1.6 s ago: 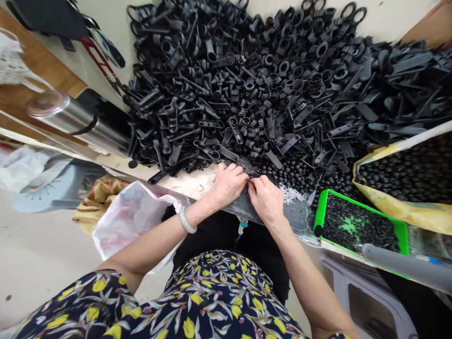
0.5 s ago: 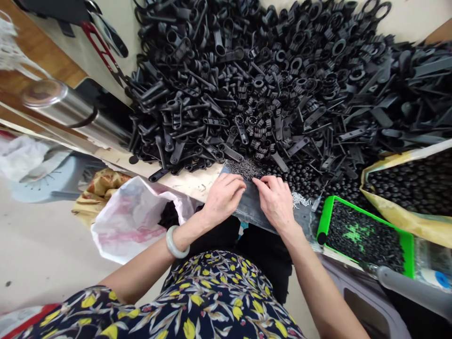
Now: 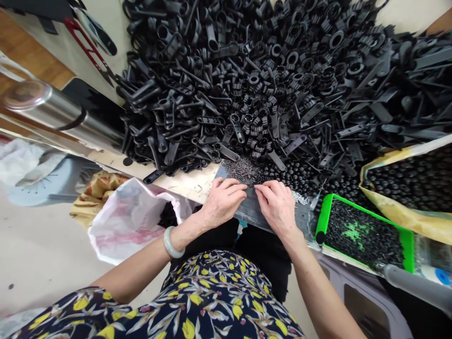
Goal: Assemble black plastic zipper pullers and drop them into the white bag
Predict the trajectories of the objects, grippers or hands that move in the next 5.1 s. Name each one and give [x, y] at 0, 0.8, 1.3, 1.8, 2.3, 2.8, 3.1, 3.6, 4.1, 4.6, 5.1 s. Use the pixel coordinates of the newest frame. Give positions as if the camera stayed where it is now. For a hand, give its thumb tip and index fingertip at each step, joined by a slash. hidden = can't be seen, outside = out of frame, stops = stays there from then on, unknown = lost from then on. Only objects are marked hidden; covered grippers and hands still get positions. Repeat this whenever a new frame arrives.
tiny black pin with spring: [254, 186] [252, 195] [255, 201] [257, 205] [257, 208] [256, 207] [256, 204] [257, 206] [257, 207] [258, 204] [271, 202]
left hand: [242, 197]/[246, 199] [253, 197]/[250, 197] [255, 205]/[254, 207] [258, 207]/[254, 209] [262, 211]/[259, 212] [259, 210]/[257, 213] [259, 206]/[256, 209] [260, 208]/[257, 212] [259, 209]/[255, 212] [252, 203]/[254, 208] [235, 153]/[240, 149]
right hand: [258, 190]/[256, 188] [257, 201]/[254, 200] [259, 205]/[256, 203] [263, 208]/[260, 207] [264, 211]/[258, 209] [262, 214]/[255, 207] [261, 212]/[256, 203] [260, 213]/[257, 208] [261, 213]/[257, 208] [261, 209]/[258, 207] [274, 204]/[272, 201]

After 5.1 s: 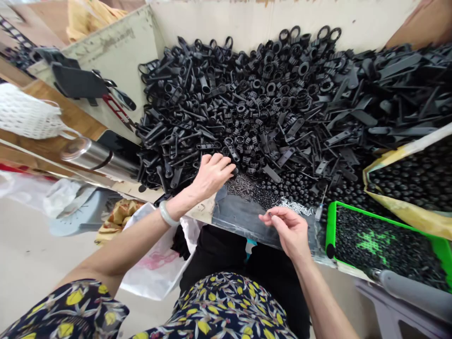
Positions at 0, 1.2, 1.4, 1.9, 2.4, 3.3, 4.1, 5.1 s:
black ring-headed zipper puller: [232, 169] [242, 221] [242, 224] [242, 222] [241, 223] [240, 221] stops
tiny black pin with spring: [268, 215] [255, 225] [252, 225] [246, 222] hidden hidden hidden hidden
left hand: [231, 171]/[235, 167] [246, 228]/[244, 220] [247, 229]/[246, 220] [247, 229]/[246, 221] [247, 233]/[244, 223] [245, 232]/[244, 222] [245, 234]/[243, 222] [244, 234]/[239, 221]
right hand: [271, 217]/[270, 214] [256, 227]/[256, 224] [254, 228]/[253, 226] [250, 227]/[245, 224] [251, 229]/[245, 224] [248, 226]/[247, 225] [248, 226]/[243, 222] [254, 238]/[241, 223]

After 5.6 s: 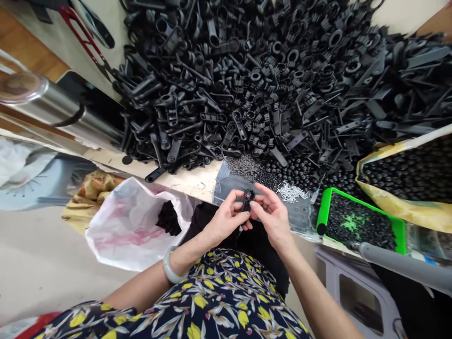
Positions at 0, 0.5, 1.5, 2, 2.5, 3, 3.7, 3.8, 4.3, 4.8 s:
black ring-headed zipper puller: [247, 202] [249, 203] [246, 185] [254, 193] [256, 195] [254, 196] [256, 206] [256, 206] [248, 201] [250, 201]
flat black plastic cover strip: [278, 156] [278, 156] [285, 154] [256, 197] [257, 201] [255, 206] hidden hidden hidden hidden
left hand: [254, 213]/[249, 200] [256, 213]/[250, 201] [257, 188]/[253, 184] [262, 196]/[261, 191] [261, 198]/[258, 194] [259, 195]/[258, 198] [259, 208]/[261, 207] [260, 208]/[261, 206] [234, 191]/[237, 178] [268, 202]/[265, 203]
right hand: [252, 202]/[255, 185] [254, 203]/[254, 192] [287, 163]/[286, 159] [260, 208]/[258, 201] [260, 210]/[258, 201] [256, 216]/[254, 206] [248, 216]/[245, 222] [249, 216]/[245, 221] [254, 210]/[253, 202] [294, 189]/[290, 183]

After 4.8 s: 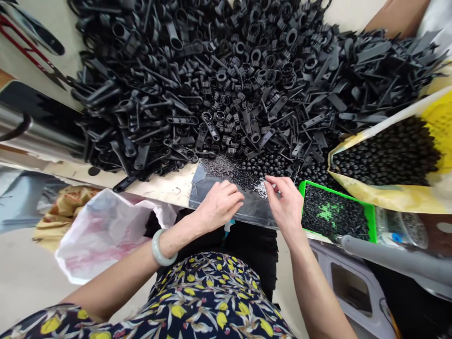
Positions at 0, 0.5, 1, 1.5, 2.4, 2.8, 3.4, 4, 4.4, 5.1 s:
small silver screw: hidden hidden hidden hidden [260, 194] [252, 201] [247, 203] [239, 201] [237, 201] [240, 203]
left hand: [241, 201]/[240, 202] [255, 170]/[252, 170] [254, 171]/[251, 175] [236, 202]/[238, 201] [239, 206]/[240, 202] stops
right hand: [266, 184]/[264, 180] [269, 187]/[264, 187] [267, 201]/[262, 199] [261, 196]/[263, 201] [262, 198]/[260, 198] [254, 202]/[254, 202] [250, 203]/[249, 203] [242, 203]/[240, 203] [241, 205]/[238, 204] [331, 259]/[326, 245]

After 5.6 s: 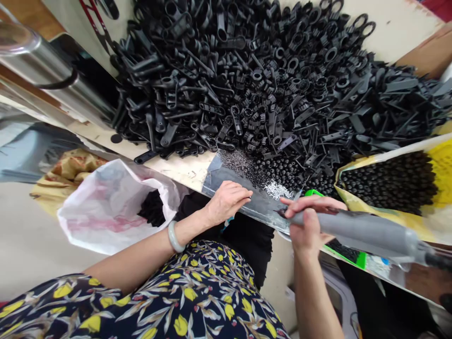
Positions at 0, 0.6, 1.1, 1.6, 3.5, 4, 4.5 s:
grey electric screwdriver: [353, 232] [314, 200] [309, 196] [298, 190] [439, 323] stops
left hand: [250, 200]/[253, 196] [251, 198]/[251, 200] [251, 198]/[250, 199] [252, 198]/[249, 200] [137, 197]/[141, 184] [234, 178]/[233, 179] [237, 174]/[235, 177]

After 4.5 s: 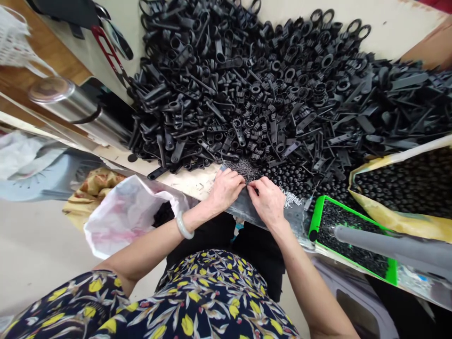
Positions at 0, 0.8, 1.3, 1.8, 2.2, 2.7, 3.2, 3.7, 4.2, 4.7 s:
tiny black pin with spring: hidden [247, 185] [249, 186] [249, 195] [250, 204] [248, 205] [249, 204] [249, 204] [255, 200] [257, 199]
black ring-headed zipper puller: hidden hidden hidden hidden hidden hidden hidden hidden [232, 148] [228, 107]
left hand: [243, 183]/[242, 186] [239, 184]/[234, 192] [241, 186]/[236, 193] [251, 196]/[249, 202] [252, 202]/[249, 208] [250, 201]/[247, 209] [252, 203]/[249, 209] [253, 204]/[250, 210] [233, 160]/[236, 158] [236, 114]/[227, 111]
right hand: [250, 185]/[250, 188] [250, 185]/[249, 186] [250, 188]/[248, 188] [250, 198]/[251, 196] [253, 207]/[250, 204] [251, 205]/[249, 203] [252, 211]/[248, 204] [251, 210]/[248, 206] [254, 205]/[253, 203] [259, 203]/[258, 202]

